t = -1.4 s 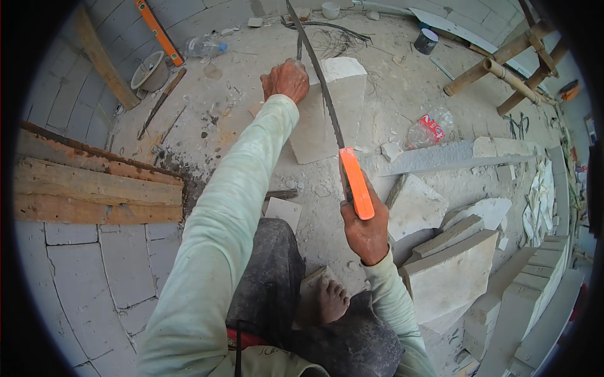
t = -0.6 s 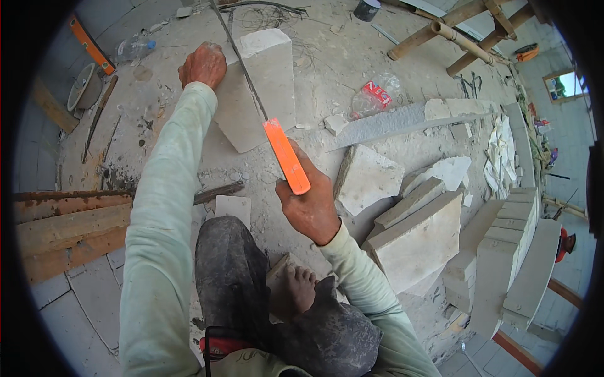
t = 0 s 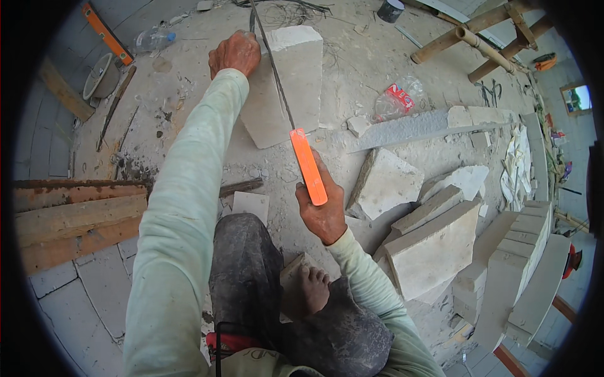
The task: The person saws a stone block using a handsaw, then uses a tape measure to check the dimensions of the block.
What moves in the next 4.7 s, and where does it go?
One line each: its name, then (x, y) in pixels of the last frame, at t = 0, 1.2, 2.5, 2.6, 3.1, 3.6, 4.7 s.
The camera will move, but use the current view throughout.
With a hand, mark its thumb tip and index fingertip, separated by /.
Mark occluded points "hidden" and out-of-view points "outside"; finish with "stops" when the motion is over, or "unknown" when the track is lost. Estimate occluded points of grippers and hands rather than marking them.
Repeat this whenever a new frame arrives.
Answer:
handsaw with orange handle: (288, 113) (288, 108) (308, 154) (320, 191) (304, 147) (295, 128) (308, 167)
left hand: (251, 31)/(246, 38) (247, 37)/(240, 41) (244, 35)/(235, 39) (244, 32)/(235, 38) (253, 44)/(244, 46) (244, 42)/(235, 43) (249, 38)/(239, 39)
right hand: (307, 192)/(315, 152) (316, 195)/(323, 149) (324, 228)/(332, 183) (335, 255)/(344, 213) (323, 231)/(329, 189) (317, 210)/(325, 165) (329, 239)/(334, 201)

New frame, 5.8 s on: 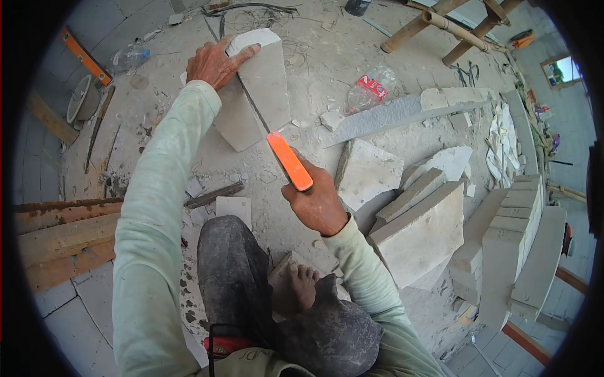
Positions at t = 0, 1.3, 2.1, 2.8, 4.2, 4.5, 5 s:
handsaw with orange handle: (261, 121) (268, 132) (280, 157) (281, 163) (279, 155) (270, 127) (268, 127)
left hand: (260, 50)/(230, 36) (259, 45)/(235, 34) (250, 42)/(229, 32) (249, 43)/(225, 31) (254, 42)/(227, 30) (257, 43)/(223, 41) (250, 41)/(219, 38)
right hand: (294, 191)/(294, 152) (296, 199)/(296, 162) (311, 225)/(308, 188) (305, 230)/(305, 193) (309, 221)/(308, 187) (301, 197)/(301, 164) (299, 197)/(297, 162)

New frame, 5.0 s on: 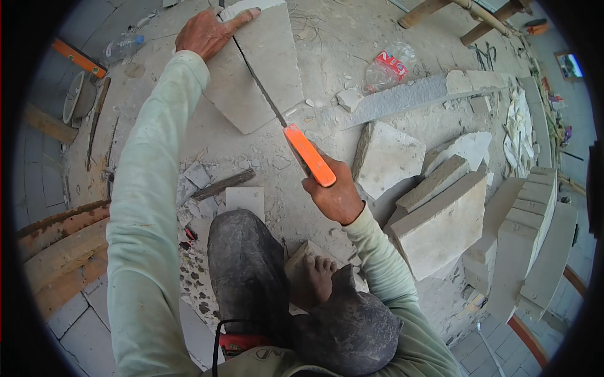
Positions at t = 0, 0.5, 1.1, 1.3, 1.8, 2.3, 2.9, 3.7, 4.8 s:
handsaw with orange handle: (276, 112) (275, 118) (275, 131) (302, 189) (306, 193) (301, 192) (284, 148) (309, 190) (296, 186)
left hand: (249, 15)/(212, 16) (253, 12)/(211, 19) (248, 17)/(208, 16) (244, 9)/(207, 9) (245, 7)/(214, 5) (245, 11)/(204, 11) (258, 15)/(219, 21) (253, 9)/(215, 14) (236, 1)/(210, 3)
right hand: (313, 190)/(310, 151) (311, 185)/(308, 146) (308, 209)/(309, 170) (332, 247)/(334, 211) (330, 251)/(332, 217) (330, 255)/(332, 218) (321, 217)/(321, 184) (333, 247)/(335, 217) (324, 245)/(330, 212)

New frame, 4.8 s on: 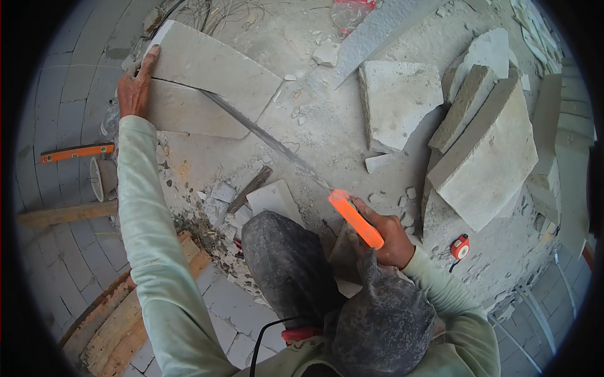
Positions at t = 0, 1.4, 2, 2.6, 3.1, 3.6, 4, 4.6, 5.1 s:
handsaw with orange handle: (306, 169) (326, 164) (303, 156) (280, 127) (276, 126) (276, 124) (317, 154) (273, 122) (282, 124)
left hand: (161, 46)/(152, 57) (167, 42)/(154, 67) (174, 56)/(155, 73) (186, 55)/(160, 67) (190, 54)/(162, 67) (187, 51)/(166, 62) (178, 46)/(162, 60) (166, 46)/(157, 52) (168, 46)/(158, 53)
right hand: (357, 220)/(350, 183) (368, 211)/(360, 178) (347, 204)/(336, 169) (330, 175)/(323, 144) (330, 172)/(322, 142) (331, 171)/(321, 141) (361, 206)/(353, 173) (322, 172)/(316, 142) (329, 174)/(324, 144)

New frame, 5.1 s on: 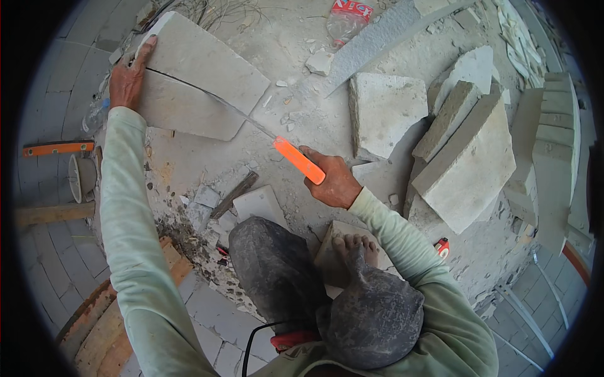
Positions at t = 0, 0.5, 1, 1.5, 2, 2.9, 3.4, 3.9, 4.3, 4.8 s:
handsaw with orange handle: (263, 130) (256, 128) (261, 133) (250, 134) (253, 132) (262, 131) (272, 147) (377, 234) (424, 181) (391, 164)
left hand: (150, 42)/(137, 50) (165, 47)/(143, 67) (167, 42)/(145, 69) (153, 49)/(137, 57) (143, 46)/(132, 55) (182, 49)/(150, 58) (183, 55)/(149, 69) (120, 60)/(123, 64) (105, 60)/(131, 57) (125, 73)/(123, 60)
right hand: (311, 182)/(305, 151) (307, 173)/(298, 143) (317, 177)/(305, 148) (299, 177)/(294, 146) (297, 181)/(293, 151) (306, 172)/(297, 144) (315, 190)/(308, 161) (424, 289)/(423, 260) (422, 259)/(442, 226) (371, 228)/(378, 200)

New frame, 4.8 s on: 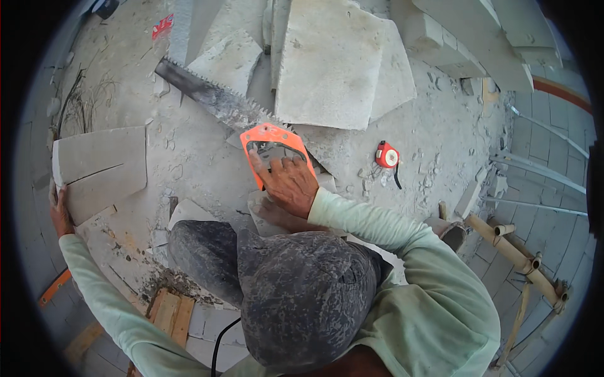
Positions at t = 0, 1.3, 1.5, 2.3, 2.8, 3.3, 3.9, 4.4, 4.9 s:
handsaw with orange handle: (236, 115) (216, 124) stops
red tape measure: (387, 156) (394, 157) (385, 171) (184, 202) (147, 158) (107, 97) (100, 92) (104, 92) (128, 95)
left hand: (61, 184)/(57, 176) (80, 186)/(65, 186) (81, 202)/(62, 203) (166, 211)/(169, 195) (130, 236)/(136, 232) (100, 221)/(99, 216) (97, 218)/(96, 219) (99, 220)/(99, 219) (102, 227)/(105, 222)
right hand: (272, 178)/(255, 150) (386, 166)/(397, 144) (377, 185)/(383, 157) (194, 218)/(166, 177) (168, 159)/(131, 153) (124, 96)/(100, 101) (114, 88)/(92, 97) (115, 92)/(96, 98) (138, 103)/(117, 102)

